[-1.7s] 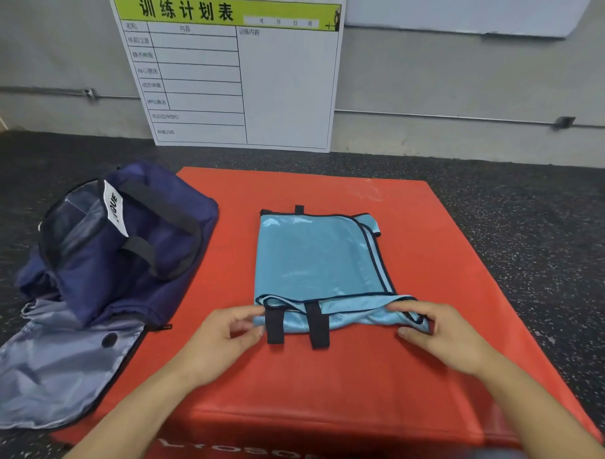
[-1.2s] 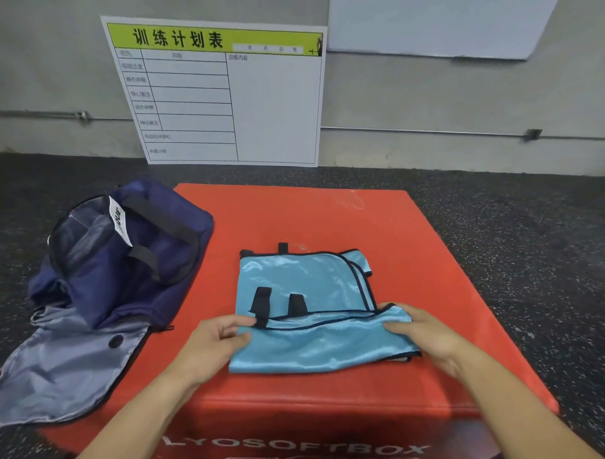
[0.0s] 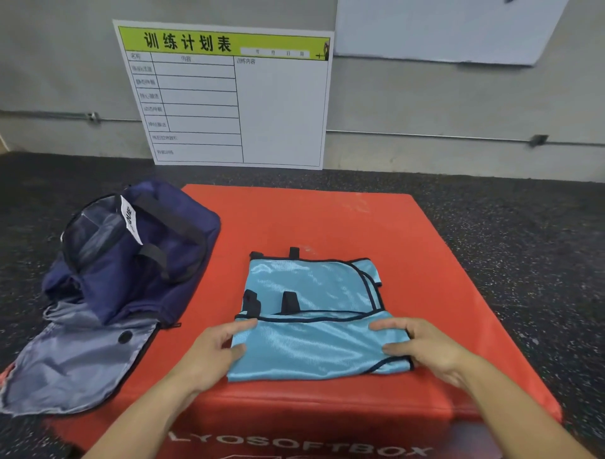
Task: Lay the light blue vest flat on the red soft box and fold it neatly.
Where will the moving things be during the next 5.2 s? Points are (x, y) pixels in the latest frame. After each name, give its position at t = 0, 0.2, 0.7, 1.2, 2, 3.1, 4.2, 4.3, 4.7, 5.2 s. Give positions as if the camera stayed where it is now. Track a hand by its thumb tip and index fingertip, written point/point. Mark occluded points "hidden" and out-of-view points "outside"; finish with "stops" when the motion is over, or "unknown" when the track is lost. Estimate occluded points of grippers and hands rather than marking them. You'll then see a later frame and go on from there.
light blue vest with black trim: (317, 324) (323, 342) (324, 330) (325, 317) (330, 314) (326, 315) stops
left hand: (242, 349)/(257, 323) (240, 364)/(261, 340) (251, 319)/(272, 301) (256, 292)/(273, 274) (302, 315)/(301, 296) (301, 325)/(301, 300) (300, 338)/(304, 306) (299, 338)/(305, 306) (294, 331)/(296, 298) (278, 315)/(276, 287)
right hand: (383, 355)/(370, 331) (394, 383)/(381, 359) (386, 330)/(373, 308) (385, 297)/(375, 277) (312, 307)/(312, 284) (315, 324)/(315, 297) (359, 353)/(337, 344) (365, 351)/(343, 345) (344, 324)/(330, 314) (307, 298)/(301, 281)

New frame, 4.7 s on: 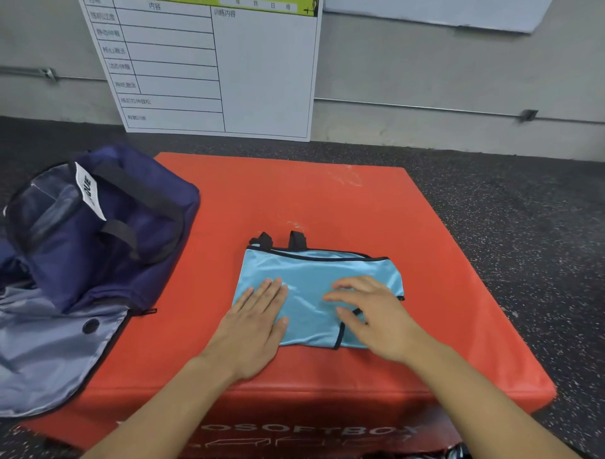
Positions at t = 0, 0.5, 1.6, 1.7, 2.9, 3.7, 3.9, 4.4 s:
light blue vest with black trim: (318, 298) (318, 300) (336, 287) (336, 292) (306, 311) (310, 272) (306, 273) (309, 293)
left hand: (284, 316)/(285, 279) (265, 299)/(263, 268) (281, 320)/(285, 281) (286, 324)/(290, 282) (236, 385)/(253, 358) (267, 287)/(275, 268) (269, 288)/(276, 271) (268, 310)/(277, 287)
right hand: (339, 308)/(323, 297) (297, 279)/(291, 260) (398, 289)/(398, 298) (391, 294)/(389, 306) (366, 393)/(349, 379) (338, 284)/(331, 253) (338, 282)/(332, 252) (349, 309)/(324, 284)

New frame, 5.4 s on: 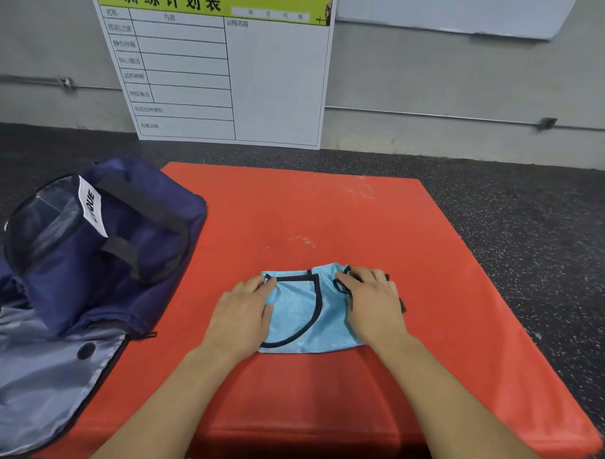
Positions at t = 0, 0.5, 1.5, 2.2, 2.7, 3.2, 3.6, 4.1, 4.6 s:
light blue vest with black trim: (317, 310) (313, 310) (322, 309) (320, 312) (323, 291) (316, 286) (310, 292) (320, 290) (319, 282)
left hand: (269, 303)/(273, 275) (277, 310)/(272, 275) (245, 314)/(249, 281) (267, 311)/(275, 279) (280, 310)/(280, 279) (268, 303)/(271, 283) (257, 328)/(263, 302) (277, 348)/(283, 325) (286, 320)/(301, 303)
right hand: (356, 302)/(339, 272) (332, 283)/(342, 260) (255, 303)/(264, 272) (357, 354)/(345, 340) (358, 332)/(351, 305) (337, 349)/(323, 326) (333, 360)/(316, 338) (352, 330)/(345, 319) (350, 310)/(341, 295)

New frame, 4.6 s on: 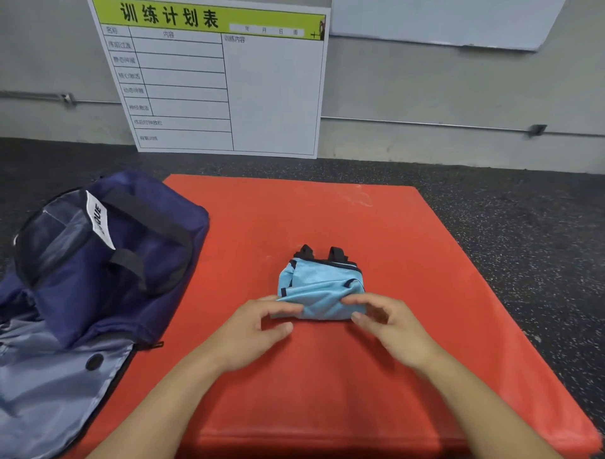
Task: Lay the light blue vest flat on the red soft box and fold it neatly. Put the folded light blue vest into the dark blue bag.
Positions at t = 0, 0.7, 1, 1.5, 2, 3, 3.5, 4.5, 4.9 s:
light blue vest with black trim: (321, 289) (309, 319) (307, 320) (306, 315) (263, 300) (60, 230) (153, 237) (121, 283) (125, 292)
left hand: (290, 327)/(304, 310) (282, 327)/(295, 305) (292, 325)/(306, 314) (279, 328)/(293, 310) (210, 336)/(230, 295) outside (81, 245)/(109, 216) (82, 281)/(92, 244) (75, 289)/(95, 275)
right hand: (352, 315)/(343, 301) (343, 321)/(329, 302) (325, 325)/(311, 310) (342, 318)/(325, 295) (296, 313)/(277, 279) (75, 238)/(60, 205) (166, 241)/(153, 213) (103, 284)/(110, 254) (107, 310)/(122, 269)

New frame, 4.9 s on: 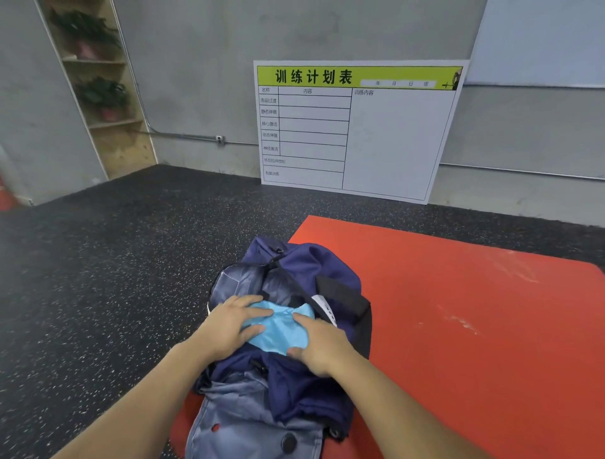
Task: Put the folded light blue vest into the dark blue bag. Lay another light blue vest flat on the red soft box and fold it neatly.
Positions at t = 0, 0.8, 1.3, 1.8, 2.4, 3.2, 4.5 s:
light blue vest with black trim: (280, 326) (374, 458) stops
left hand: (269, 326)/(272, 311) (392, 353)/(389, 306) outside unknown
right hand: (285, 350)/(293, 311) (421, 380)/(420, 321) outside unknown

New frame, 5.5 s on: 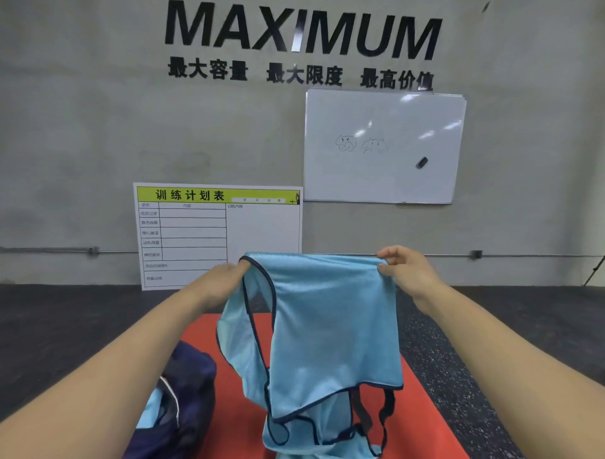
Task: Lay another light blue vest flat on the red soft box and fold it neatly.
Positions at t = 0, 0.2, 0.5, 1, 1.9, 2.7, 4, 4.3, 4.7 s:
light blue vest with black trim: (321, 345) (316, 340) (315, 354) (291, 378) outside (274, 457) (299, 388) (296, 342) (288, 335)
left hand: (253, 257)/(249, 283) (251, 245)/(262, 281) (255, 284)/(255, 284) (272, 263)/(259, 218) (197, 447)/(213, 390) outside/(223, 433) (229, 222)/(226, 195) (217, 185)/(225, 161) (174, 164)/(182, 150)
right hand: (380, 267)/(377, 260) (374, 270)/(372, 262) (370, 270)/(366, 262) (348, 299)/(343, 284) outside outside/(292, 446) (366, 230)/(361, 207) (380, 183)/(369, 173) (419, 165)/(411, 155)

